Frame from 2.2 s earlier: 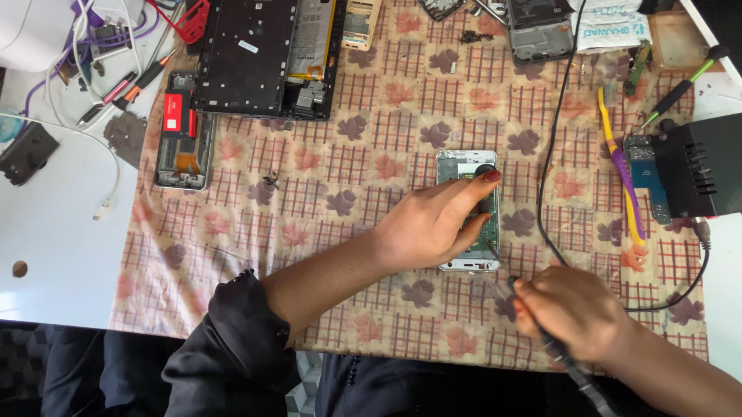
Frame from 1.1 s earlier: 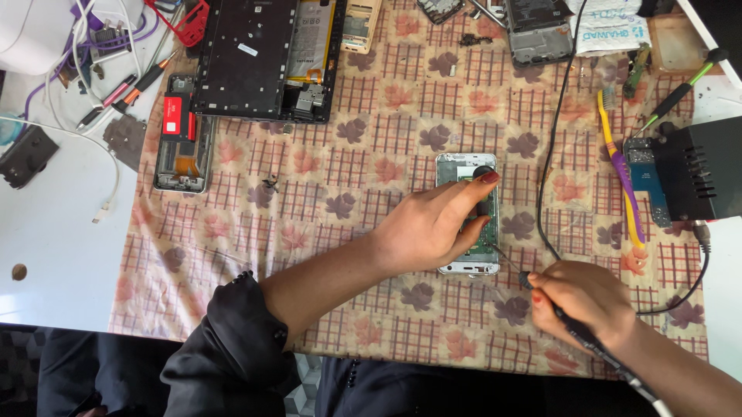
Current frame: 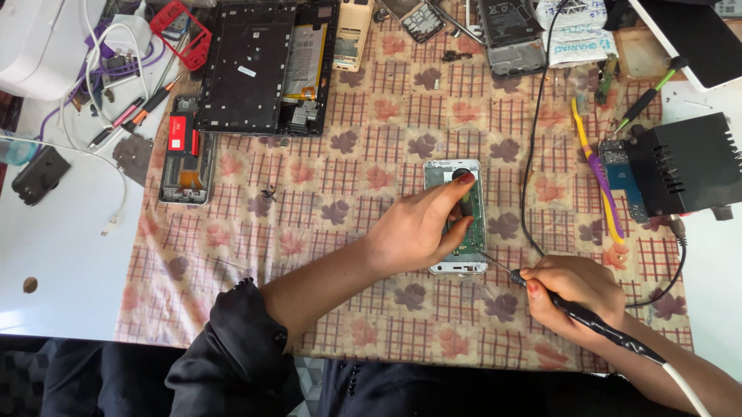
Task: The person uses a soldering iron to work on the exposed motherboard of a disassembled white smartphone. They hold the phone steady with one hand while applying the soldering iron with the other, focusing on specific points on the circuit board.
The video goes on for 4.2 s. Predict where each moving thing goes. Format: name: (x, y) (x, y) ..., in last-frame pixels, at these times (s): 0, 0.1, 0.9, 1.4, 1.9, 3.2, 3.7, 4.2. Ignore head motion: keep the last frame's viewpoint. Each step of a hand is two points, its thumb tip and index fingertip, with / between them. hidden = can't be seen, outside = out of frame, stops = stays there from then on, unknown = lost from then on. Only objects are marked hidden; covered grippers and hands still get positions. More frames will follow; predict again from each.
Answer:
black soldering iron: (577, 313) (576, 312) (569, 320) (567, 323) (542, 355) (558, 334) (580, 324) (574, 319)
right hand: (524, 281)/(532, 275) (524, 282)/(532, 276) (522, 283)/(528, 279) (520, 285)/(526, 281) (508, 303)/(509, 294) (514, 293)/(522, 286) (529, 284)/(537, 282) (528, 283)/(532, 279)

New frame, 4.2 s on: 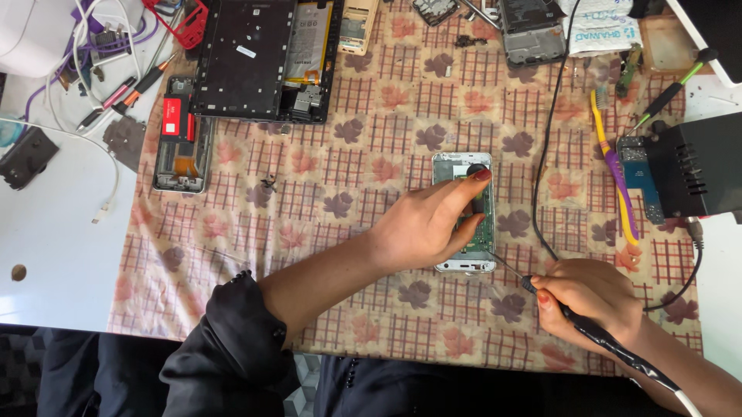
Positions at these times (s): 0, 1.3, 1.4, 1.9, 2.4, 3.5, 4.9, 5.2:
black soldering iron: (587, 327) (587, 327) (588, 327) (585, 331) (582, 332) (581, 335) (566, 353) (570, 350)
right hand: (539, 287)/(544, 283) (542, 289)/(548, 285) (543, 289)/(549, 285) (538, 292)/(543, 286) (535, 293)/(540, 286) (537, 292)/(541, 286) (526, 303)/(530, 295) (527, 299)/(531, 290)

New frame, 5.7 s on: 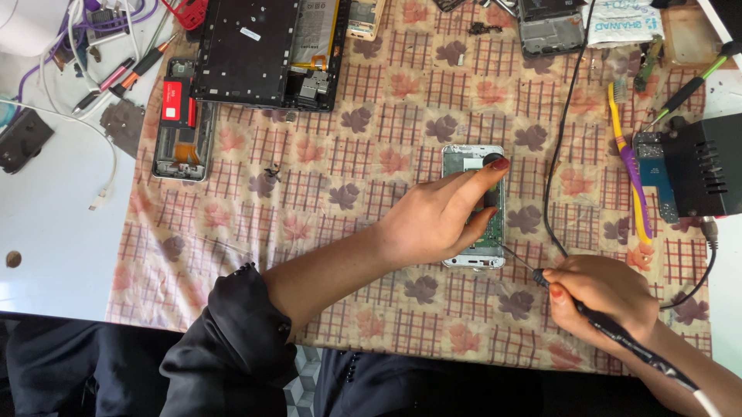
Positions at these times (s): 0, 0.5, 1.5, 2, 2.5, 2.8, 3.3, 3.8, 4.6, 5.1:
black soldering iron: (601, 321) (602, 315) (596, 326) (585, 333) (593, 321) (579, 329) (575, 335) (572, 335) (571, 335) (575, 329)
green and black precision screwdriver: (490, 193) (492, 195) (491, 194) (491, 195) (488, 189) (488, 185) (483, 179) (471, 167) stops
left hand: (488, 210)/(498, 160) (489, 211)/(501, 163) (488, 210)/(500, 162) (488, 210)/(500, 160) (488, 207)/(492, 150) (488, 207)/(489, 138) (484, 200)/(481, 130) (473, 186)/(456, 109) stops
right hand: (552, 282)/(556, 274) (549, 282)/(554, 274) (545, 286)/(548, 276) (535, 289)/(541, 287) (542, 287)/(549, 272) (528, 300)/(523, 279) (522, 300)/(525, 291) (521, 291)/(524, 280) stops

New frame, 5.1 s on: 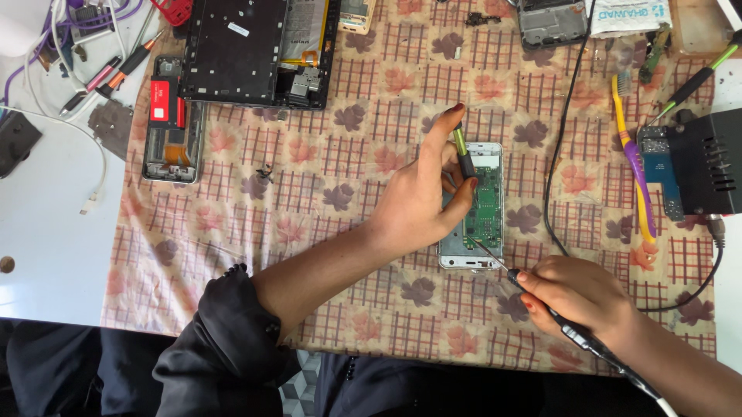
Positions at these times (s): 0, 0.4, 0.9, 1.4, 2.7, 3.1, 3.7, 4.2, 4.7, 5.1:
black soldering iron: (572, 330) (564, 335) (562, 336) (561, 338) (548, 350) (525, 365) (596, 297) (604, 271) (605, 264) (609, 263)
right hand: (516, 286)/(524, 279) (517, 291)/(520, 282) (514, 296)/(520, 283) (514, 302)/(520, 283) (501, 301)/(508, 291) (491, 310)/(497, 299) (544, 275)/(544, 259) (546, 256)/(540, 242) (548, 252)/(539, 241) (554, 248)/(545, 239)

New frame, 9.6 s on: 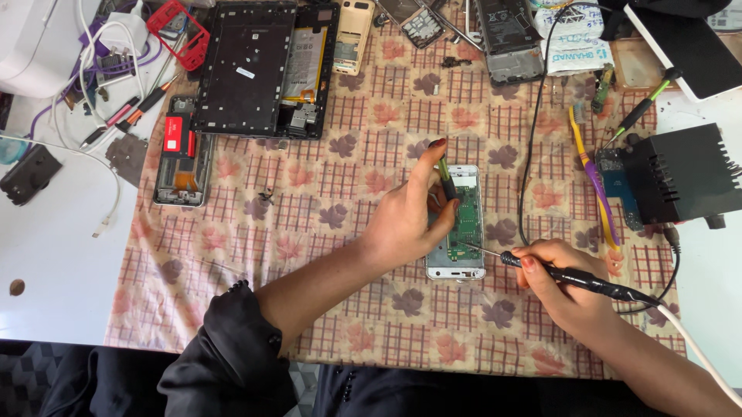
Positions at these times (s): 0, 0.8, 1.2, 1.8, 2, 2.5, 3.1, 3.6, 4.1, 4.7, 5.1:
black soldering iron: (574, 277) (581, 272) (579, 272) (573, 281) (548, 312) (573, 280) (572, 284) (568, 296) (568, 295) (565, 296) (560, 304)
right hand: (526, 263)/(518, 256) (532, 258)/(523, 253) (528, 259)/(521, 255) (521, 265)/(518, 261) (506, 283)/(509, 272) (523, 264)/(519, 258) (524, 267)/(520, 261) (516, 272)/(520, 264) (517, 272)/(520, 262) (515, 275)/(518, 265) (511, 280)/(515, 271)

